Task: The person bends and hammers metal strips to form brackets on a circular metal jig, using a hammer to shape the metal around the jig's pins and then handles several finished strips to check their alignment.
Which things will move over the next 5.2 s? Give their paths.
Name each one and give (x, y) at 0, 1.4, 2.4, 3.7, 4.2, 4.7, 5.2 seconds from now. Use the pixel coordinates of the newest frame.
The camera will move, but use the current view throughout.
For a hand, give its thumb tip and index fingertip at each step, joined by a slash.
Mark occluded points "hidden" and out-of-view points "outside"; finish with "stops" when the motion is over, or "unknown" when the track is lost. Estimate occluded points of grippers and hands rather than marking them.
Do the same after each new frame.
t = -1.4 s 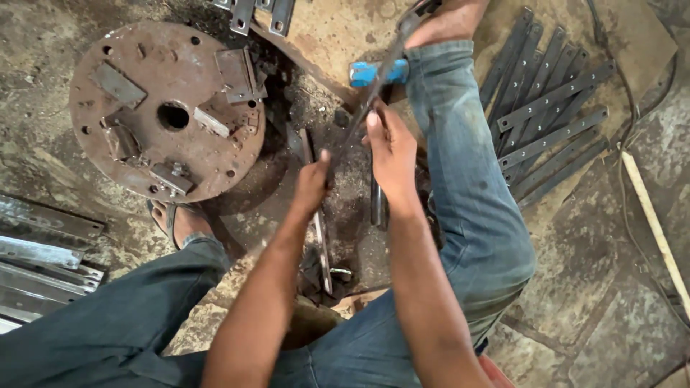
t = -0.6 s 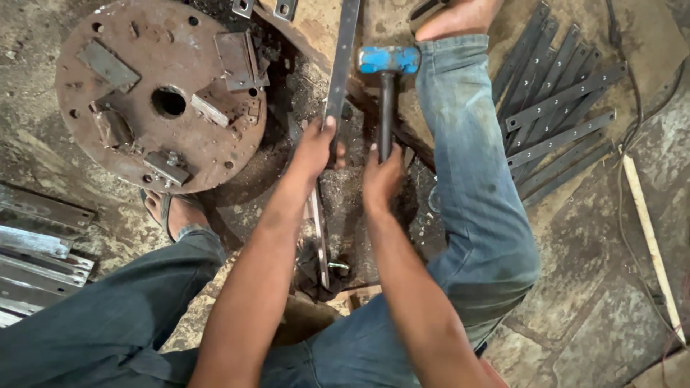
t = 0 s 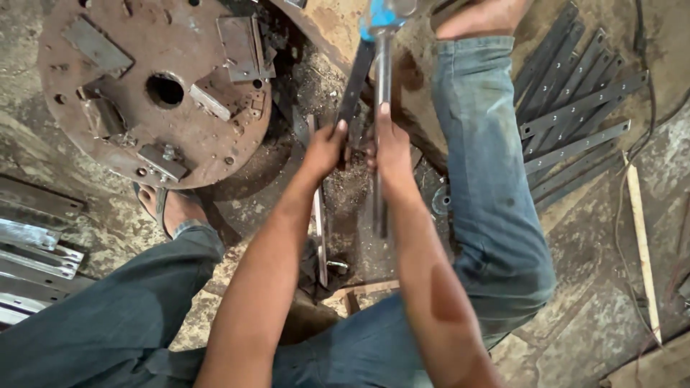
dark metal strip with holes: (359, 73) (366, 62) (360, 82) (408, 168) (433, 165) (438, 158) (437, 164)
blue-headed hammer: (383, 75) (421, 97) (444, 108) stops
rusty straight metal bar: (318, 205) (318, 205) (318, 205) (307, 190) (346, 165) (393, 145) (403, 156)
left hand: (344, 124)/(346, 140) (348, 113)/(366, 135) (344, 135)/(355, 159) (318, 190)/(301, 183) (352, 178)/(341, 158) (400, 153)/(398, 110) (408, 161)/(410, 122)
right hand: (388, 111)/(375, 137) (394, 124)/(403, 134) (381, 118)/(402, 104) (403, 187)/(401, 186) (428, 183)/(426, 179) (432, 177)/(428, 174) (429, 187)/(423, 184)

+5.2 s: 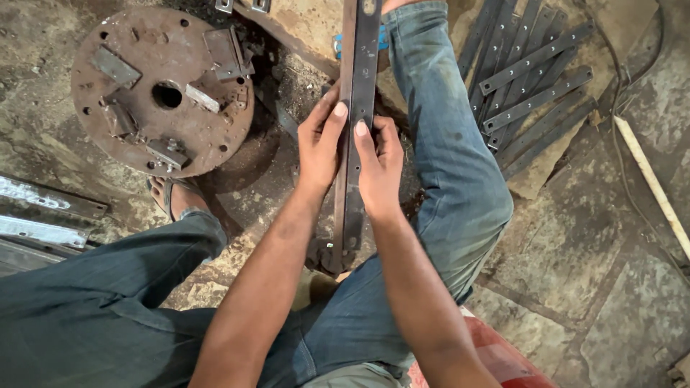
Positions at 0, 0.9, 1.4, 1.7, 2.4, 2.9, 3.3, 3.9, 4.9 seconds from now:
dark metal strip with holes: (363, 106) (368, 107) (367, 107) (368, 106) (368, 106) (395, 105) (367, 100) stops
right hand: (361, 126)/(359, 127) (365, 125)/(363, 124) (366, 124)/(364, 124) (367, 123)/(364, 120) (367, 123)/(364, 120) (400, 120)/(382, 93) (367, 120)/(367, 99) stops

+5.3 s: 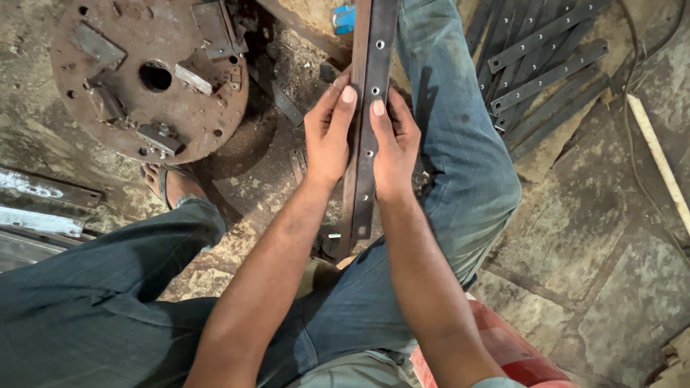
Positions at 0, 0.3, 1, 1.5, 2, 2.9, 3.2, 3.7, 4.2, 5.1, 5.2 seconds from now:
dark metal strip with holes: (376, 84) (377, 83) (376, 91) (373, 110) (382, 101) (384, 101) (379, 102) (371, 110) (376, 105) (381, 89) (381, 89)
rusty straight metal bar: (358, 91) (356, 91) (323, 106) (319, 129) (339, 126) (331, 133) (332, 123) (330, 124) (339, 116) (365, 97) (365, 97)
left hand: (349, 94)/(353, 67) (350, 94)/(352, 69) (350, 95)/(352, 75) (351, 108)/(355, 91) (356, 106)/(360, 89) (362, 96)/(366, 78) (354, 104)/(359, 89) (348, 109)/(357, 91) (353, 99)/(357, 83) (354, 99)/(359, 73) (355, 98)/(359, 71)
right hand: (379, 107)/(377, 85) (379, 105)/(376, 86) (375, 108)/(371, 91) (374, 120)/(369, 105) (388, 114)/(387, 97) (386, 109)/(379, 94) (385, 113)/(379, 98) (380, 117)/(378, 99) (384, 111)/(380, 92) stops

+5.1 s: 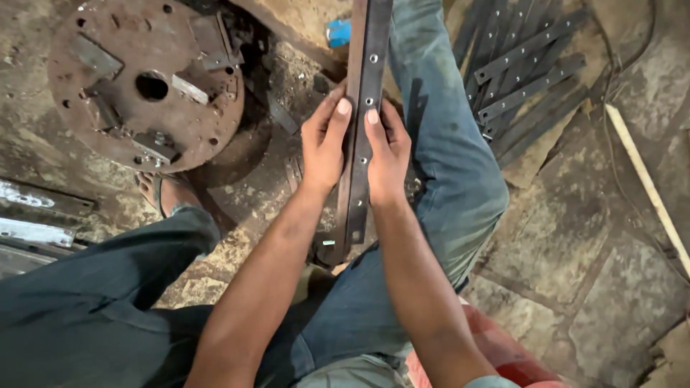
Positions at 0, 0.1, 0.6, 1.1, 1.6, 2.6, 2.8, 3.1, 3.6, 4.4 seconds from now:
dark metal strip with holes: (371, 95) (371, 95) (372, 94) (370, 94) (370, 94) (344, 114) (343, 107) (336, 110) (335, 111) (334, 104)
rusty straight metal bar: (353, 102) (352, 102) (350, 104) (347, 104) (345, 104) (289, 166) (288, 197) (195, 240) stops
left hand: (344, 105)/(350, 80) (346, 103)/(350, 78) (345, 104)/(348, 77) (344, 104)/(348, 78) (345, 102)/(348, 77) (315, 152)/(307, 143) (311, 152)/(305, 148) (66, 87)/(67, 99) unknown
right hand: (373, 114)/(370, 95) (372, 115)/(368, 95) (373, 112)/(369, 95) (373, 112)/(369, 95) (373, 111)/(369, 94) (351, 115)/(353, 102) (343, 115)/(347, 102) (335, 112)/(336, 99) (335, 113)/(335, 103) (333, 108)/(334, 96)

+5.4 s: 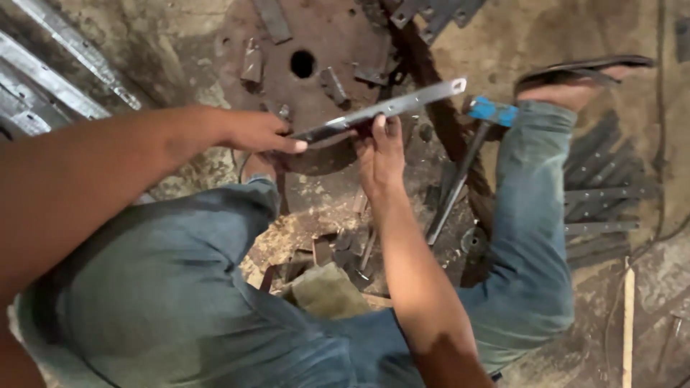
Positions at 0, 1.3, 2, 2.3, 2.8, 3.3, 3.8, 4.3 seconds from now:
dark metal strip with holes: (375, 113) (319, 94) (317, 87) (313, 85) (314, 87) (327, 72) (318, 94) (310, 88)
blue-headed hammer: (475, 145) (466, 132) (310, 124) (360, 133) (357, 135) (307, 135) (385, 130) (370, 105)
left hand: (300, 146)/(288, 153) (259, 136)/(254, 132) (256, 138)/(254, 131) (256, 135)/(254, 133) (256, 133)/(251, 134) (255, 131)/(253, 131) (259, 133)/(259, 125) (257, 129)/(253, 128)
right hand: (380, 118)/(381, 108) (443, 174)/(448, 178) (336, 181)/(345, 186) (356, 194)/(365, 194) (351, 198)/(362, 196) (331, 203)/(342, 198) (363, 209)/(368, 205) (361, 186)/(367, 189)

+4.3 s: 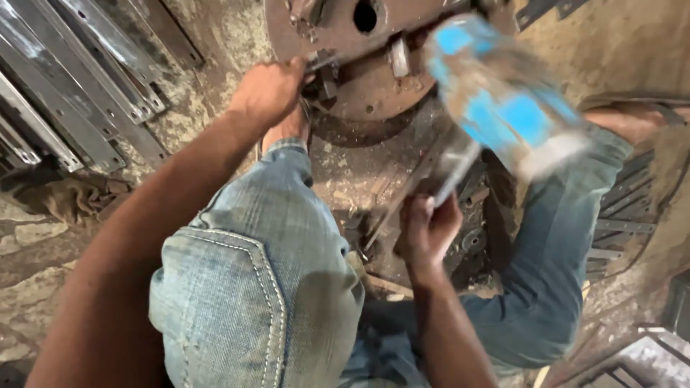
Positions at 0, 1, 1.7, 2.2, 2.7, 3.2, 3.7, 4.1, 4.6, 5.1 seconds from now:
dark metal strip with holes: (372, 45) (371, 64) (333, 67) (326, 65) (397, 51) (401, 43) (369, 35) (432, 43) (506, 227) (603, 211)
blue-headed hammer: (491, 119) (435, 128) (379, 94) (379, 94) (366, 102) (364, 98) (467, 163) (441, 183) (539, 231) (539, 231)
left hand: (295, 75)/(289, 71) (296, 77)/(297, 70) (294, 78)/(292, 74) (293, 82)/(287, 77) (292, 83)/(290, 77) (289, 78)/(287, 74) (306, 91)/(288, 96) (361, 104)/(342, 115) (533, 274)/(479, 287) outside/(683, 261)
right hand: (418, 189)/(415, 189) (391, 190)/(396, 177) (376, 160)/(383, 166) (377, 162)/(384, 170) (369, 165)/(377, 173) (364, 164)/(372, 172) (439, 209)/(449, 213) (416, 214)/(428, 227) (484, 208)/(540, 198) (570, 255)/(580, 258)

